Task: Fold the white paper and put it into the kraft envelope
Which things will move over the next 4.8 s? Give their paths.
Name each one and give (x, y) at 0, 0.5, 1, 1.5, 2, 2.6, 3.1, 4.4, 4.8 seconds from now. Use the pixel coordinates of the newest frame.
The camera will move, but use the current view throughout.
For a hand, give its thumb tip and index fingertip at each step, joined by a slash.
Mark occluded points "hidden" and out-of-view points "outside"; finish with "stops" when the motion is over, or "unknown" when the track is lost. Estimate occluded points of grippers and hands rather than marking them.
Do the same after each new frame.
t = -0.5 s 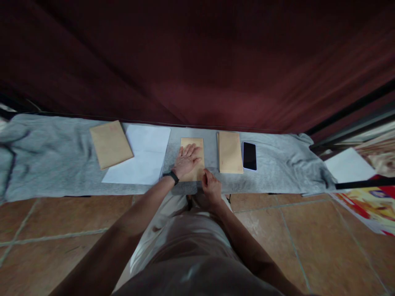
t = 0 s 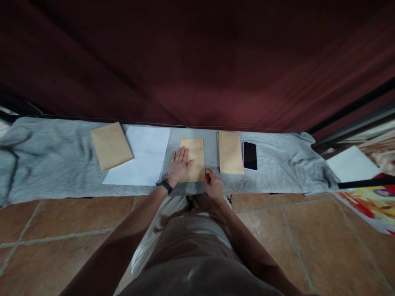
kraft envelope: (192, 160) (192, 160) (193, 158) (195, 153) (218, 148) (230, 151) stops
left hand: (192, 161)/(188, 150) (192, 180)/(193, 167) (194, 185)/(194, 170) (190, 174)/(191, 171) (212, 170)/(212, 167) (220, 169)/(220, 162) (190, 173)/(193, 168) (158, 184)/(152, 170) (159, 185)/(153, 173)
right hand: (206, 178)/(206, 171) (205, 177)/(203, 174) (204, 178)/(205, 178) (207, 176)/(210, 177) (232, 169)/(233, 170) (244, 169)/(246, 169) (208, 180)/(204, 178) (202, 181)/(198, 178) (202, 181)/(198, 179)

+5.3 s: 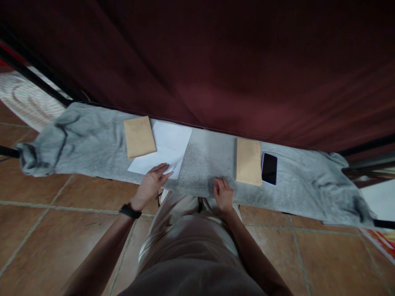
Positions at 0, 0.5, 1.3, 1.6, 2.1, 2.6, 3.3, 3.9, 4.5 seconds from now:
white paper sheet: (165, 148) (203, 152) (209, 164) stops
left hand: (169, 174)/(170, 168) (199, 177)/(204, 174) (213, 195)/(216, 191) (208, 192)/(212, 183) (210, 192)/(215, 183) (212, 194)/(216, 185) (215, 164)/(217, 156) (215, 153)/(217, 145) (210, 189)/(213, 175)
right hand: (217, 185)/(213, 182) (221, 180)/(216, 180) (222, 176)/(221, 174) (223, 176)/(223, 171) (223, 173)/(225, 165) (219, 177)/(220, 165) (214, 179)/(215, 167) (214, 179)/(215, 168) (218, 181)/(213, 174)

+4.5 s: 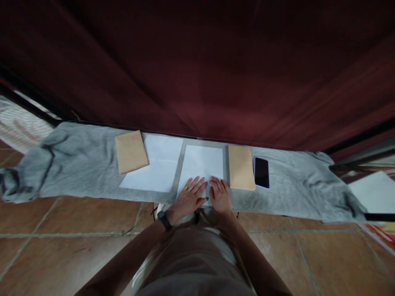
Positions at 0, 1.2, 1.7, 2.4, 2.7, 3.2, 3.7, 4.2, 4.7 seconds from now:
left hand: (205, 199)/(207, 185) (175, 192)/(178, 184) (183, 172)/(180, 177) (185, 169)/(184, 170) (184, 169)/(183, 164) (205, 170)/(207, 162) (199, 173)/(201, 163) stops
right hand: (212, 189)/(208, 183) (222, 195)/(217, 192) (222, 179)/(223, 171) (205, 179)/(206, 168) (203, 176)/(205, 165) stops

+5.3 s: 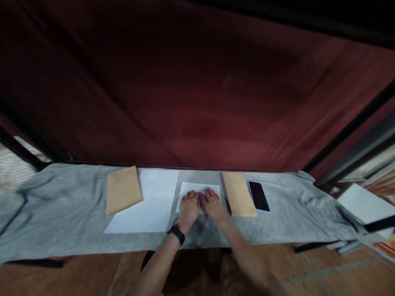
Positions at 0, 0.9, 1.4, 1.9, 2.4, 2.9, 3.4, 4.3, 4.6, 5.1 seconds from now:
left hand: (197, 199)/(198, 194) (193, 197)/(189, 188) (200, 197)/(203, 187) (194, 196)/(192, 186) (193, 196)/(192, 185) (202, 198)/(201, 188) (194, 197)/(189, 188) (199, 201)/(194, 190) (194, 202)/(188, 192) (186, 201)/(182, 190)
right hand: (205, 199)/(202, 192) (207, 200)/(210, 190) (203, 195)/(202, 187) (205, 198)/(207, 188) (207, 202)/(208, 190) (206, 198)/(204, 189) (206, 198)/(212, 188) (205, 200)/(204, 190) (207, 202)/(210, 190) (196, 219)/(195, 203)

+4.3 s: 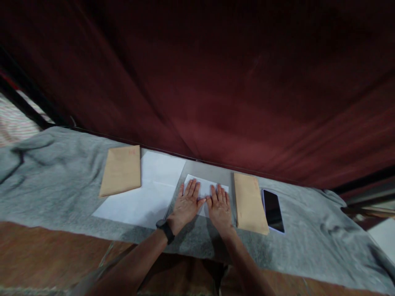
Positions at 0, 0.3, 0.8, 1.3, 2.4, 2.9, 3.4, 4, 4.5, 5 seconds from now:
white paper sheet: (206, 197) (206, 197) (205, 202) (214, 180) (206, 194) stops
left hand: (202, 199)/(199, 185) (197, 199)/(192, 186) (189, 196)/(186, 182) (191, 178)/(190, 173) (187, 192)/(185, 176) (204, 192)/(209, 181) (202, 192)/(204, 181) (198, 192)/(195, 180) (206, 201)/(209, 186) (212, 215)/(211, 200)
right hand: (209, 199)/(211, 188) (212, 202)/(217, 189) (196, 220)/(198, 201) (217, 197)/(214, 185) (211, 199)/(203, 197) (212, 192)/(210, 182) (208, 193)/(211, 182) (214, 196)/(221, 186) (205, 193)/(205, 183) (210, 193)/(210, 183)

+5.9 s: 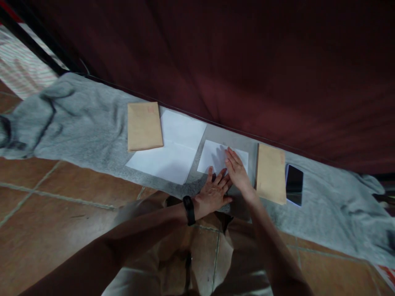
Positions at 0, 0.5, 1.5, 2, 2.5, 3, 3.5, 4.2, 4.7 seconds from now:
left hand: (234, 199)/(233, 182) (233, 197)/(232, 180) (231, 163)/(230, 152) (224, 158)/(224, 147) (220, 158)/(219, 146) (225, 169)/(227, 158) (224, 171)/(225, 159) (221, 160)/(225, 150) (218, 159)/(219, 148)
right hand: (228, 161)/(224, 150) (228, 163)/(227, 153) (231, 164)/(231, 153) (229, 163)/(233, 153) (230, 163)/(235, 153) (230, 163)/(235, 154) (231, 164)/(235, 154) (226, 159)/(225, 151) (226, 161)/(230, 151)

